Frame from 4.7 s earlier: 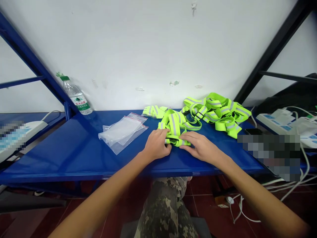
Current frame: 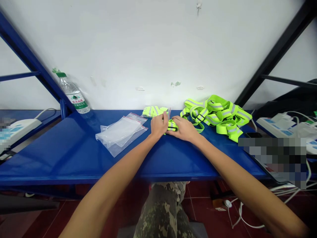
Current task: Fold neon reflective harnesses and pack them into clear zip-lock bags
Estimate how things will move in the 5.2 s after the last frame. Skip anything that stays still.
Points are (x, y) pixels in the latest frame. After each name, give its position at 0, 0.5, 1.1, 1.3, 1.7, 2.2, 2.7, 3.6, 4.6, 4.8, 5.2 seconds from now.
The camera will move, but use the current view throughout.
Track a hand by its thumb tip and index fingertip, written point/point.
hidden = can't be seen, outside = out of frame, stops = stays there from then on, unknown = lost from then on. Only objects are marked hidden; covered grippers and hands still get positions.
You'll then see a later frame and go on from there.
neon reflective harness: (170, 126) (170, 128) (162, 128) (162, 128) (165, 127) (178, 129) (180, 132) (182, 130) (178, 128) stops
clear zip-lock bag: (121, 130) (121, 130) (116, 134) (119, 133) (120, 126) (153, 117) (156, 117) (163, 104) (160, 107) (164, 104) (168, 105)
left hand: (166, 112)/(169, 120) (165, 113)/(168, 119) (135, 118)/(134, 111) (136, 121)/(134, 114) (137, 116)/(137, 105) (163, 124)/(162, 114) (168, 124)/(166, 117) (171, 124)/(178, 118) (176, 120)/(176, 120) (179, 123)/(178, 121) (177, 123)/(177, 123)
right hand: (166, 131)/(171, 124) (165, 132)/(172, 128) (158, 132)/(169, 130) (159, 133)/(169, 130) (161, 129)/(171, 128) (174, 131)/(176, 129) (174, 133)/(172, 123) (174, 126)/(175, 117) (172, 124)/(176, 119) (175, 123)/(179, 119) (175, 120)/(181, 118)

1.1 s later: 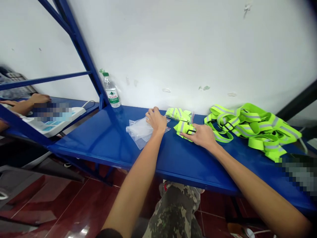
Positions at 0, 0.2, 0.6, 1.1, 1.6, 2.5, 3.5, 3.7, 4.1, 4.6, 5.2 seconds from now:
neon reflective harness: (185, 130) (185, 129) (188, 129) (204, 132) (205, 137) (208, 135) (204, 132) (205, 132) (205, 130) (204, 129) (202, 127)
clear zip-lock bag: (145, 128) (146, 127) (150, 121) (180, 117) (184, 118) (194, 105) (190, 108) (195, 106) (199, 107) (203, 113) (205, 114)
left hand: (160, 116)/(160, 109) (160, 119)/(159, 112) (163, 114)/(165, 104) (186, 126)/(186, 115) (193, 126)/(191, 119) (198, 126)/(207, 122) (204, 123)/(203, 123) (206, 127)/(205, 125) (204, 126)/(203, 126) (207, 137)/(207, 119) (206, 136)/(201, 127)
right hand: (181, 133)/(192, 132) (182, 133)/(192, 133) (184, 130)/(194, 131) (199, 134)/(201, 132) (199, 136)/(196, 126) (200, 128)/(202, 120) (198, 127)/(202, 122) (201, 127)/(205, 123) (202, 123)/(208, 122) (202, 123)/(207, 119) (199, 127)/(205, 123)

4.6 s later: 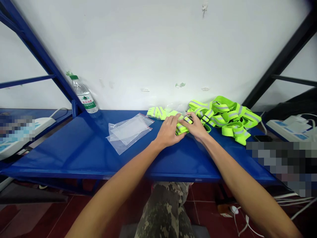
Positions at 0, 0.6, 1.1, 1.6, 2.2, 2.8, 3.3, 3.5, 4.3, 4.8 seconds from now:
neon reflective harness: (182, 126) (180, 124) (178, 120) (181, 119) (180, 118) (179, 118) (179, 118) (178, 118) (176, 120) (180, 120)
clear zip-lock bag: (176, 111) (178, 111) (177, 115) (181, 115) (180, 116) (179, 115) (179, 116) (178, 116) (175, 118) (180, 119)
left hand: (185, 133)/(183, 115) (184, 132)/(179, 124) (175, 125)/(175, 122) (179, 128)/(179, 122) (175, 126)/(177, 119) (173, 124)/(174, 118) (174, 124)/(175, 119) (175, 124)/(174, 118) (175, 117)/(173, 118) (176, 119)/(176, 121)
right hand: (179, 121)/(184, 116) (177, 124)/(183, 120) (179, 127)/(180, 118) (180, 128)/(183, 118) (181, 121)/(182, 120) (179, 125)/(179, 118) (183, 121)/(181, 121) (181, 121)/(179, 120) (176, 126)/(179, 116) (184, 119)/(188, 120)

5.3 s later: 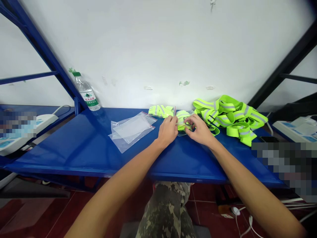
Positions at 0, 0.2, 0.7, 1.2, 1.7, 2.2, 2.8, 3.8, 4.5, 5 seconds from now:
neon reflective harness: (182, 120) (183, 120) (185, 119) (184, 120) (184, 120) (184, 119) (177, 117) (174, 130) (170, 131) (171, 132)
clear zip-lock bag: (182, 120) (183, 120) (185, 120) (184, 121) (184, 121) (184, 120) (177, 117) (174, 128) (172, 131) (172, 132)
left hand: (175, 126)/(178, 123) (180, 128)/(182, 125) (183, 129)/(182, 125) (183, 128)/(176, 123) (177, 127)/(174, 121) (173, 127)/(173, 118) (167, 112)/(168, 107) (177, 110)/(178, 113) (168, 109)/(170, 114) (170, 111)/(170, 117)
right hand: (186, 128)/(184, 124) (190, 128)/(189, 128) (192, 132)/(188, 130) (193, 131)/(192, 128) (190, 131)/(191, 126) (189, 129)/(190, 126) (185, 126)/(183, 121) (191, 115)/(192, 116) (188, 120)/(189, 121) (187, 119)/(189, 120)

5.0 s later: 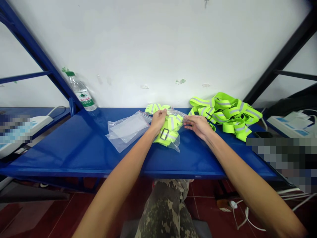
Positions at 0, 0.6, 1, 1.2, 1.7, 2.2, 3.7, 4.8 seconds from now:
neon reflective harness: (169, 130) (171, 131) (173, 132) (174, 133) (176, 133) (177, 134) (178, 136) (174, 137)
clear zip-lock bag: (169, 130) (171, 131) (173, 132) (174, 133) (176, 133) (177, 134) (178, 136) (175, 137)
left hand: (167, 109)/(167, 115) (174, 112)/(170, 116) (175, 111)/(173, 116) (178, 113)/(177, 117) (180, 113)/(179, 117) (180, 114)/(178, 116) (185, 116)/(183, 118) (180, 115)/(179, 118)

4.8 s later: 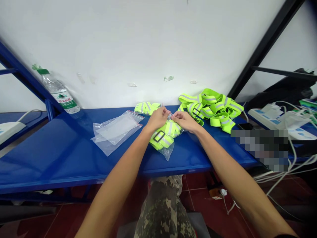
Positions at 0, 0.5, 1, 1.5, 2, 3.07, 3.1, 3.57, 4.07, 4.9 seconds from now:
neon reflective harness: (165, 135) (166, 134) (163, 130) (163, 128) (166, 127) (172, 121) (172, 119) (167, 112) (147, 103) (148, 100)
clear zip-lock bag: (165, 136) (166, 134) (164, 129) (163, 128) (166, 127) (172, 121) (172, 117) (168, 111) (149, 103) (149, 101)
left hand: (170, 112)/(169, 116) (173, 112)/(173, 117) (163, 107)/(164, 112) (158, 107)/(159, 112) (163, 105)/(155, 108) (174, 110)/(167, 107) (176, 111)/(168, 105) (166, 123)/(166, 105) (152, 116)/(156, 99) (189, 130)/(184, 110)
right hand: (168, 118)/(173, 120) (169, 116)/(172, 121) (171, 117)/(177, 123) (175, 114)/(180, 120) (174, 114)/(178, 118) (172, 116)/(174, 112) (172, 115)/(175, 112) (176, 110)/(174, 110) (173, 115)/(172, 115) (184, 115)/(186, 108)

